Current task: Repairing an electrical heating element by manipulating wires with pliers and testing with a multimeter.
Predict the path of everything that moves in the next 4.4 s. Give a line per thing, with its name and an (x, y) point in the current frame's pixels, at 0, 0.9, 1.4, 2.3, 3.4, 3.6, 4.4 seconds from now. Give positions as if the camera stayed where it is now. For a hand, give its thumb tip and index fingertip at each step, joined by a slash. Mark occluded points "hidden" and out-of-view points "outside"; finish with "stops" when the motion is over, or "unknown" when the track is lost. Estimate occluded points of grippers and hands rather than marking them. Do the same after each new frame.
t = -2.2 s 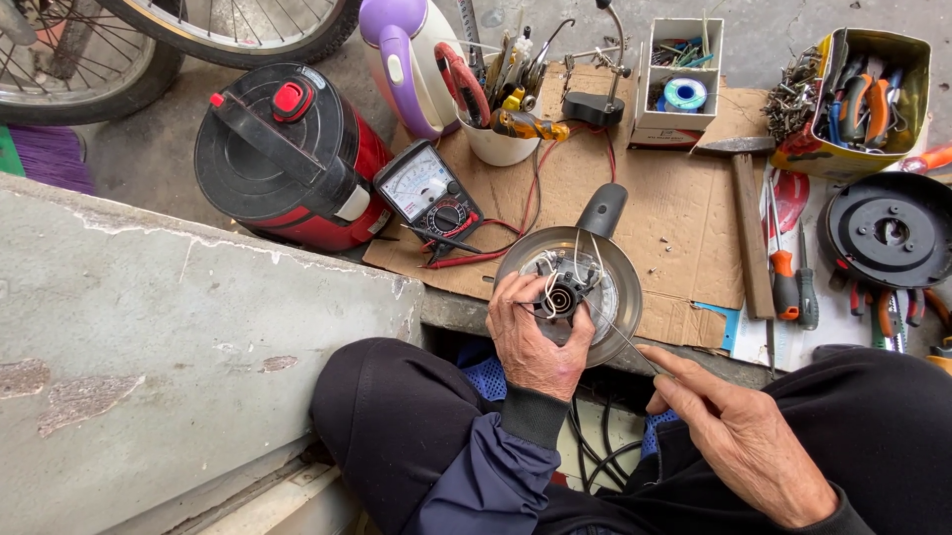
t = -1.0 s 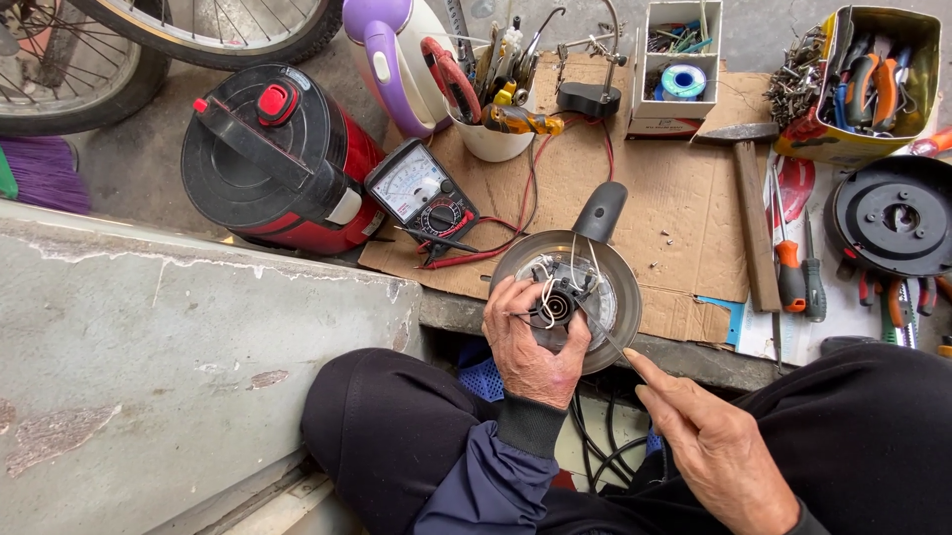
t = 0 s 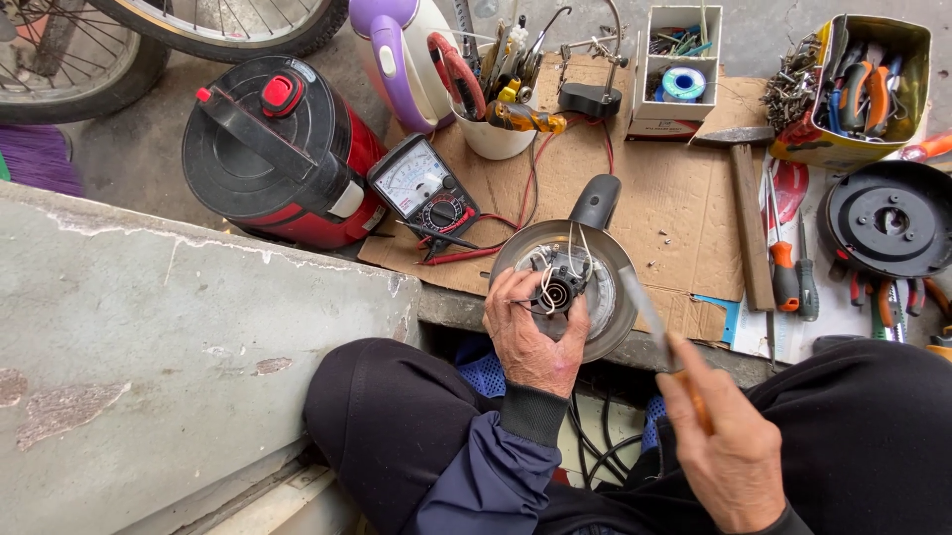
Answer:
steel electric kettle with exposed wiring: (565, 290) (578, 301) (589, 278) (599, 263) (586, 276) (579, 273) (576, 270)
knife with orange handle: (662, 342) (669, 228) (712, 217) (706, 215) (669, 231) (659, 226) (653, 228)
left hand: (575, 299)/(543, 275) (595, 311)/(563, 291) (597, 289)/(575, 257) (612, 276)/(591, 244) (609, 295)/(603, 273) (602, 279)/(597, 269) (592, 264)/(590, 261)
right hand: (664, 385)/(675, 338) (638, 268)/(646, 277) (680, 246)/(680, 267) (681, 243)/(684, 252) (645, 259)/(657, 256) (638, 254)/(651, 251) (636, 257)/(646, 253)

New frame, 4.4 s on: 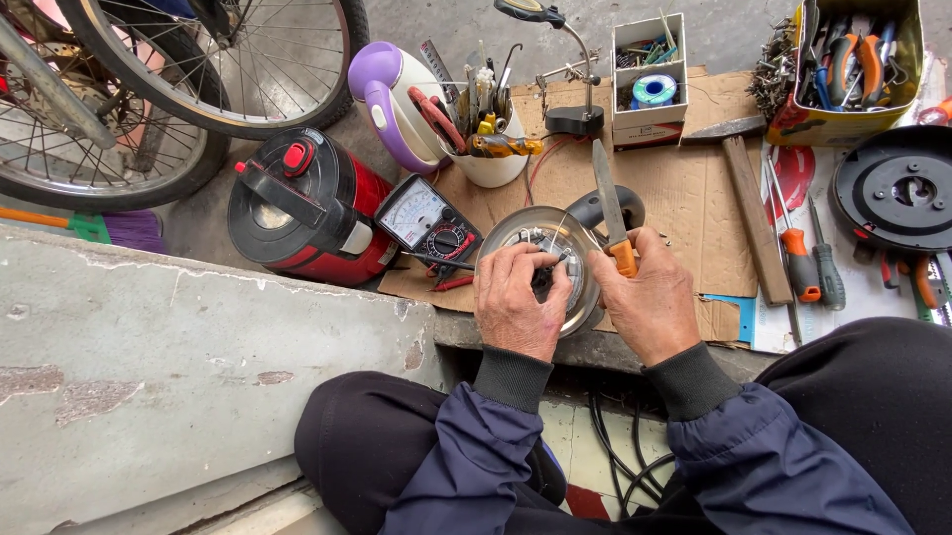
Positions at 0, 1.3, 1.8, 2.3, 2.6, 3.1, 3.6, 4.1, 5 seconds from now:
steel electric kettle with exposed wiring: (544, 273) (545, 279) (545, 280) (546, 281) (544, 284) (541, 285) (540, 284) (536, 298) (524, 318)
knife with orange handle: (614, 226) (613, 228) (610, 231) (612, 231) (610, 232) (606, 235) (607, 236) (603, 273) (590, 298)
left hand: (558, 266)/(552, 263) (531, 255)/(524, 255) (536, 254)/(525, 253) (536, 254)/(526, 254) (537, 258)/(528, 257) (537, 260)/(527, 259) (536, 260)/(527, 258) (536, 271)/(526, 269) (515, 297)/(512, 303)
right hand: (601, 255)/(613, 251) (603, 261)/(616, 250) (602, 264)/(615, 255) (602, 267)/(614, 258) (600, 266)/(611, 259) (594, 267)/(609, 264) (595, 269)/(610, 269) (587, 308)/(609, 302) (574, 332)/(595, 342)

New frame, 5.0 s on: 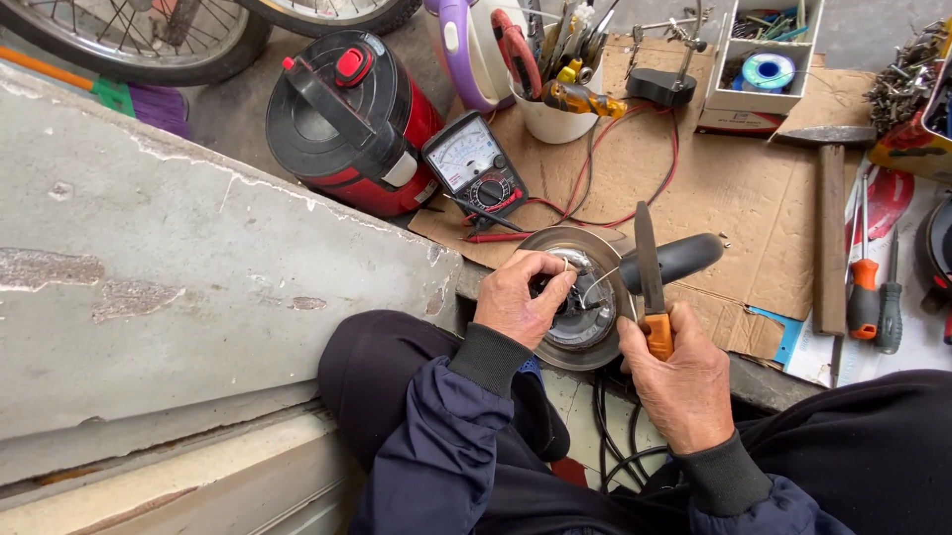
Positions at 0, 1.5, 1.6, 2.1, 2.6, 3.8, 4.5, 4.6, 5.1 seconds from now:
knife with orange handle: (653, 294) (668, 283) (666, 283) (679, 277) stops
left hand: (570, 275)/(566, 280) (573, 277)/(572, 273) (574, 276)/(572, 271) (572, 266)/(575, 263) (535, 284)/(541, 263) (568, 279)/(567, 283) (567, 282)/(575, 276) (568, 282)/(576, 276) (570, 273)/(567, 274)
right hand: (627, 325)/(647, 341) (650, 310)/(663, 297) (652, 310)/(662, 295) (662, 303)/(673, 289) (665, 307)/(669, 292) (662, 306)/(668, 306) (663, 304)/(670, 298) stops

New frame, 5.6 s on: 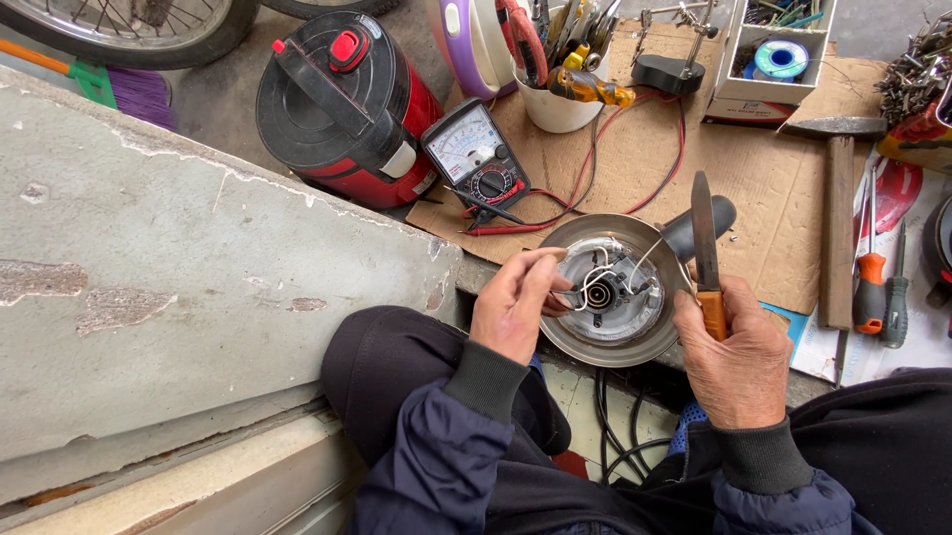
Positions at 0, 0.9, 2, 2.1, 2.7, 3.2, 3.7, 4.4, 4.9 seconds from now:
steel electric kettle with exposed wiring: (610, 290) (613, 287) (614, 287) (615, 287) (616, 285) (620, 284) (627, 275) (628, 272) (627, 266)
knife with orange handle: (707, 270) (715, 269) (719, 270) (721, 269) (723, 268) (723, 266) (736, 262) stops
left hand: (547, 261)/(566, 258) (571, 285)/(567, 264) (556, 264)/(577, 264) (551, 262)/(581, 257) (605, 269)/(607, 254) (594, 255)/(593, 241) (549, 288)/(543, 263) (595, 256)/(590, 248) (591, 250)/(589, 245)
right hand: (685, 299)/(691, 291) (692, 300)/(694, 295) (695, 301)/(698, 291) (696, 301)/(700, 293) (697, 298)/(700, 288) (695, 297)/(700, 282) (703, 290)/(707, 288) (696, 288)/(706, 274) (694, 282)/(706, 266)

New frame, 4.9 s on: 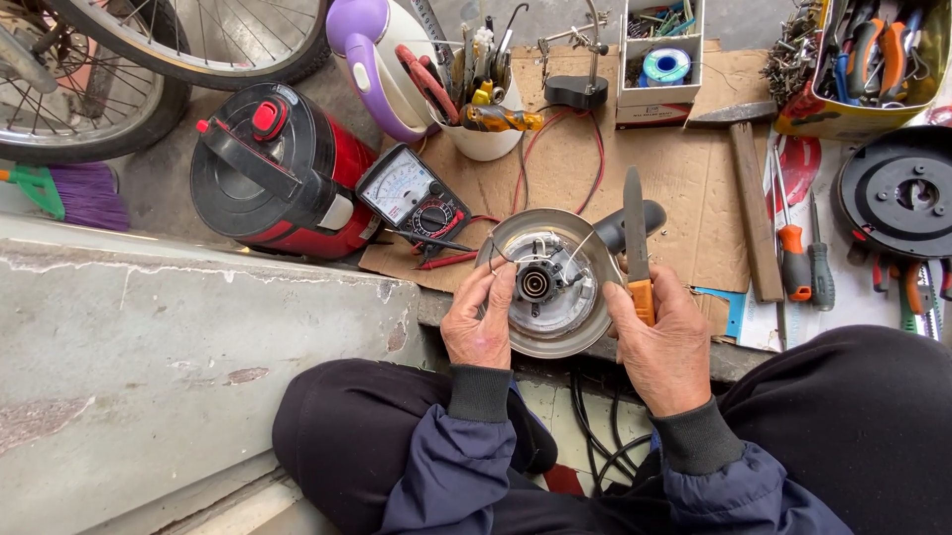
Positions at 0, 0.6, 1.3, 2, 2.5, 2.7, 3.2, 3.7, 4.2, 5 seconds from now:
steel electric kettle with exposed wiring: (547, 282) (556, 275) (556, 265) (553, 269) (568, 277) (570, 284) (569, 289) (551, 286) (546, 284) (544, 282)
knife with orange handle: (637, 260) (678, 258) (696, 259) (682, 255) (699, 252) (702, 257) (703, 264) (694, 253) (680, 263) (654, 217)
left hand: (511, 274)/(511, 268) (560, 313)/(512, 260) (544, 297)/(507, 254) (551, 303)/(510, 260) (571, 309)/(524, 266) (573, 319)/(527, 277) (566, 326)/(518, 288) (561, 317)/(513, 277) (555, 314)/(506, 273) (548, 312)/(502, 271)
right hand: (609, 287)/(618, 271) (625, 277)/(631, 291) (623, 270)/(629, 275) (621, 276)/(633, 274) (609, 283)/(646, 295) (604, 290)/(648, 297) (612, 300)/(654, 296) (645, 287)/(654, 280) (651, 301)/(665, 281) (630, 297)/(649, 270)

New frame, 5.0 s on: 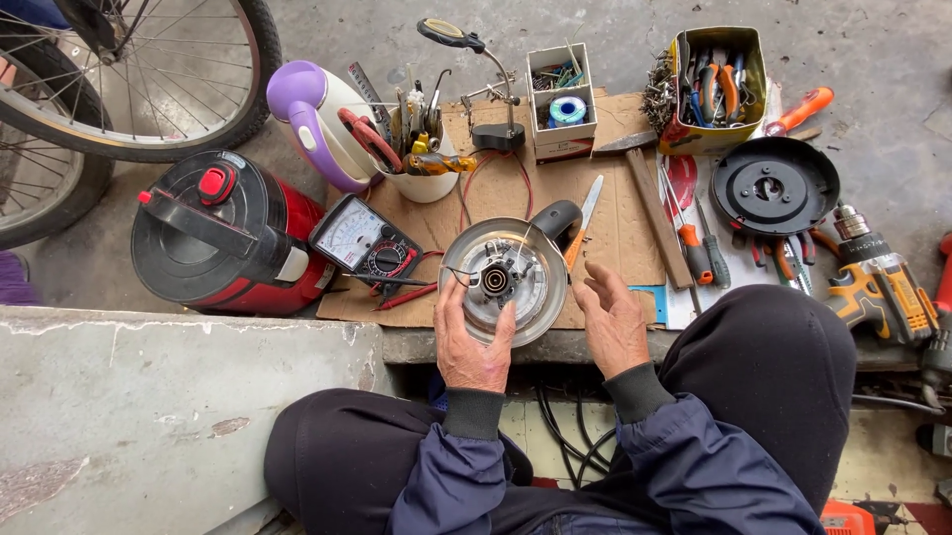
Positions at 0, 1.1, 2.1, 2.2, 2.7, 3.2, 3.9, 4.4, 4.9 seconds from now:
steel electric kettle with exposed wiring: (504, 281) (513, 243) (518, 233) (515, 231) (515, 230) (516, 228) hidden hidden (497, 238)
round black plastic kettle base cover: (773, 187) (773, 187) (775, 179) (778, 179) (805, 174) (837, 163) outside outside outside
left hand: (512, 306)/(467, 277) (531, 277)/(470, 239) (530, 268)/(476, 228) (527, 265)/(473, 226) stops
right hand: (577, 285)/(588, 261) (871, 203)/(925, 139) (812, 210)/(824, 207) (813, 213)/(827, 206) (838, 218)/(837, 215) (874, 211)/(883, 201) outside (913, 181)/(930, 170) (817, 213)/(825, 211)

